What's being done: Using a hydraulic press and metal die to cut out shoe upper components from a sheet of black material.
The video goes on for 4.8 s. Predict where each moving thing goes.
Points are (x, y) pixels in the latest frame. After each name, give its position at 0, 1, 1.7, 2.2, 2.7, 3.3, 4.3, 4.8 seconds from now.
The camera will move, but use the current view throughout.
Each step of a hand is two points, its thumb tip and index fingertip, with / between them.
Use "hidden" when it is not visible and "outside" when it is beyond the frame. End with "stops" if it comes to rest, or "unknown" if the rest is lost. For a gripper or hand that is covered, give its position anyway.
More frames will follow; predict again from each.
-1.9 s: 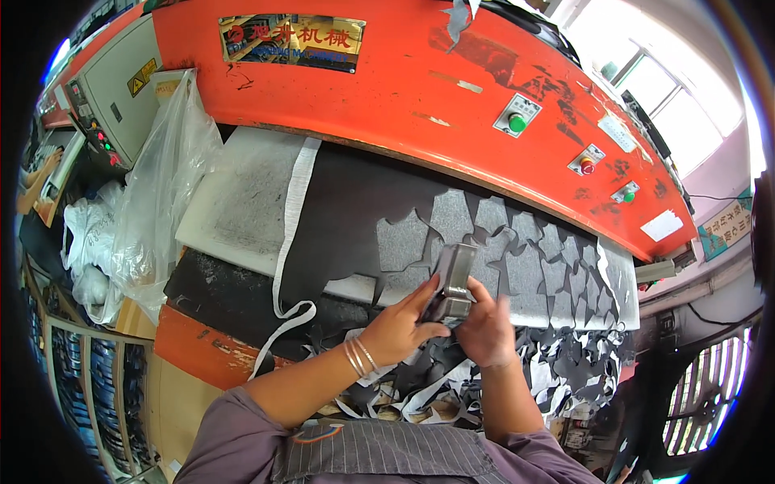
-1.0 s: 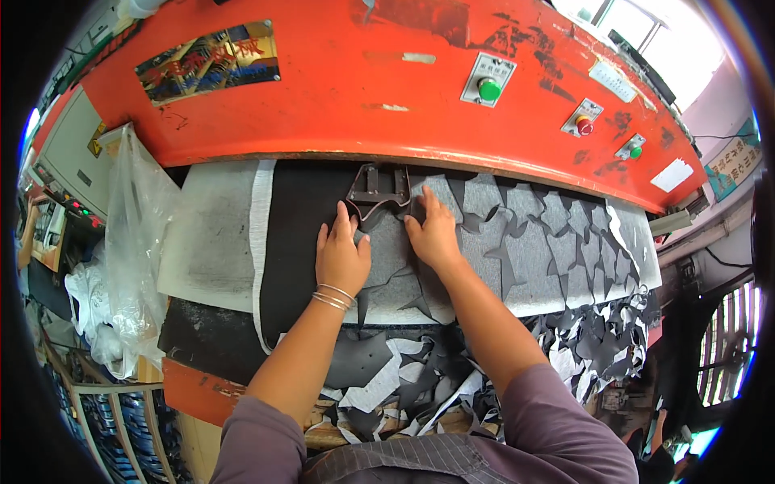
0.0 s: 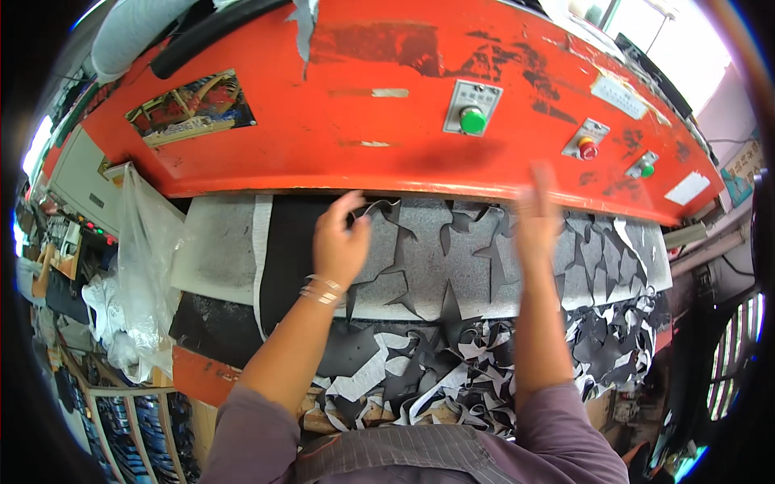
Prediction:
metal cutting die: (378, 207) hidden (357, 204) (419, 284) (348, 338) (260, 277) (267, 247) (258, 251)
black material sheet: (291, 248) (291, 248) (293, 249) (301, 229) (238, 259) (238, 259) (290, 209) (283, 218)
black cut shoe piece: hidden hidden hidden hidden (387, 334) (316, 358) (303, 353) (303, 353)
left hand: (373, 220)/(361, 193) (349, 447)/(339, 448) (267, 221)/(269, 226) (286, 180)/(276, 176) (361, 383)/(346, 310) (262, 372)/(266, 353) (251, 224)/(249, 219) (242, 251)/(240, 220)
right hand: (523, 191)/(540, 170) (501, 333)/(500, 306) (374, 222)/(368, 205) (438, 305)/(431, 294) (368, 359)/(368, 355) (281, 305)/(275, 298) (288, 276)/(289, 258) (291, 274)/(290, 261)

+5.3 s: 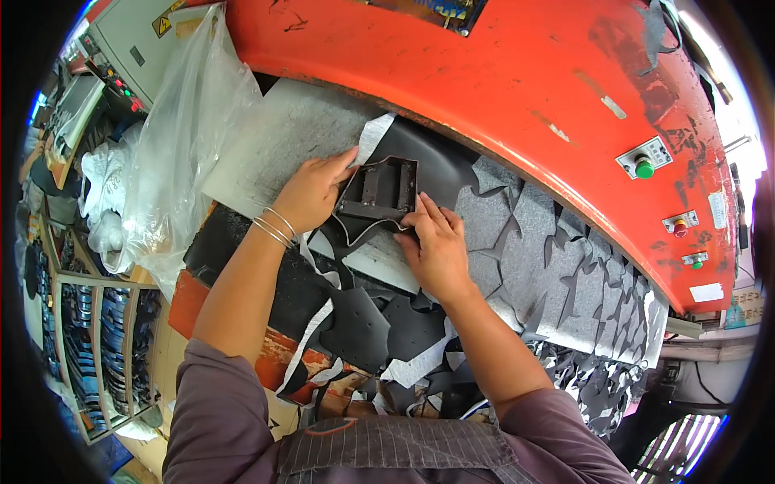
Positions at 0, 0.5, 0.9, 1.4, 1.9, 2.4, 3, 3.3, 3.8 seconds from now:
metal cutting die: (378, 195) (420, 240) hidden hidden hidden (382, 223) (398, 397) (382, 417) (373, 428)
black cut shoe piece: hidden hidden hidden hidden hidden hidden (381, 398) (363, 409) (344, 399)
left hand: (328, 187)/(354, 148) (421, 259)/(427, 237) (661, 396)/(650, 384) (414, 469)/(396, 460) (400, 453)/(382, 447) (329, 250)/(318, 244) (408, 418)/(371, 349) (395, 432)/(351, 381) (361, 411)/(346, 393)
right hand: (401, 238)/(409, 222) (593, 325)/(634, 297) (712, 344)/(702, 351) (696, 427)/(704, 405) (415, 396)/(417, 379) (381, 283)/(383, 278) (402, 414)/(398, 396) (386, 437)/(389, 413) (376, 437)/(372, 422)

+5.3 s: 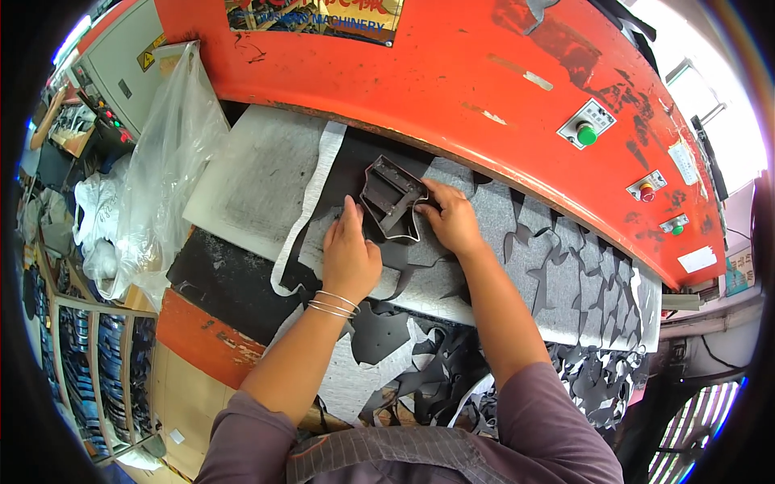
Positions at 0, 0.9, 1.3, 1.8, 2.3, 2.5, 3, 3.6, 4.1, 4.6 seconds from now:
metal cutting die: (392, 196) (414, 186) (401, 189) (405, 186) (421, 212) (421, 212) hidden hidden (368, 197) (387, 311)
left hand: (366, 243)/(347, 197) (363, 229)/(349, 187) (366, 234)/(350, 190) (367, 234)/(351, 191) (367, 235)/(349, 194) (427, 258)/(423, 227) (625, 318)/(604, 318) (357, 449)/(342, 446) (337, 322)/(323, 304) (318, 346)/(311, 321)
right hand: (421, 210)/(425, 181) (434, 196)/(435, 173) (434, 199)/(433, 173) (432, 201)/(431, 178) (449, 236)/(467, 199) (596, 286)/(618, 255) (707, 309)/(702, 306) (627, 359)/(651, 325) (351, 241)/(379, 194) (366, 319)/(377, 282)

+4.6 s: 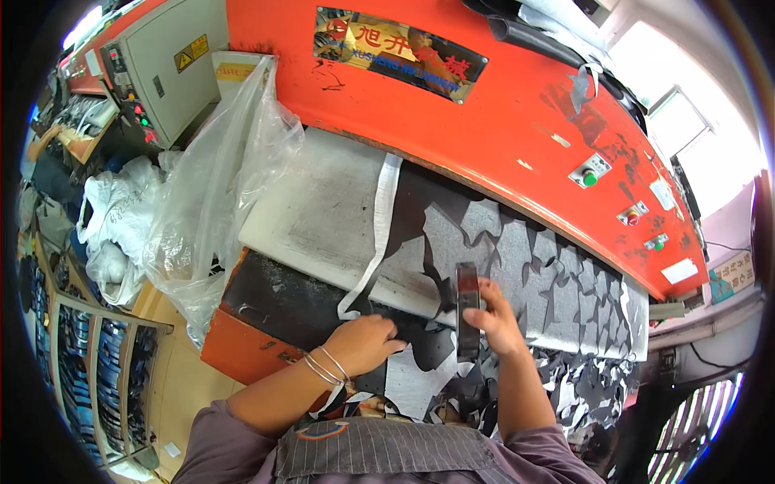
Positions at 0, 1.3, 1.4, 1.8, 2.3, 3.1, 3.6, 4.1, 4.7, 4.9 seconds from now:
metal cutting die: (467, 311) (417, 192) (414, 190) (454, 196) (457, 187) (464, 184) (465, 187) (468, 201) hidden hidden
left hand: (406, 346)/(391, 328) (383, 413)/(393, 403) (375, 419)/(389, 400) (418, 266)/(416, 242) (429, 208)/(422, 174) (430, 199)/(431, 170) (431, 199)/(432, 171) (409, 242)/(410, 213) (637, 276)/(623, 277) (588, 339)/(568, 343)
right hand: (462, 316)/(459, 290) (420, 190)/(436, 183) (429, 204)/(438, 193) (459, 218)/(468, 212) (460, 225)/(482, 205) (463, 221)/(481, 205) (466, 222)/(483, 208) (568, 244)/(584, 225) (682, 283)/(676, 283) (684, 310)/(682, 305)

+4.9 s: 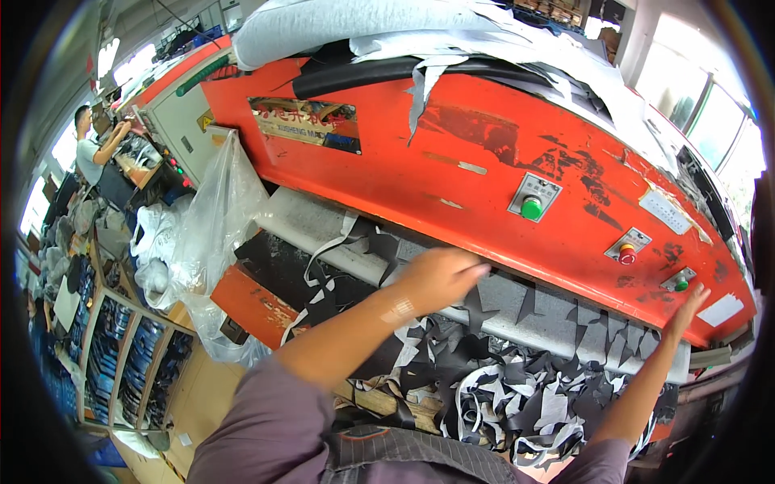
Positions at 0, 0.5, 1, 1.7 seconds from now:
left hand: (480, 273)/(462, 278) (345, 370)/(335, 370) (339, 269)/(339, 261) (342, 265)/(333, 231)
right hand: (703, 287)/(707, 288) (456, 247)/(461, 230) (395, 223)/(398, 210) (379, 215)/(380, 206)

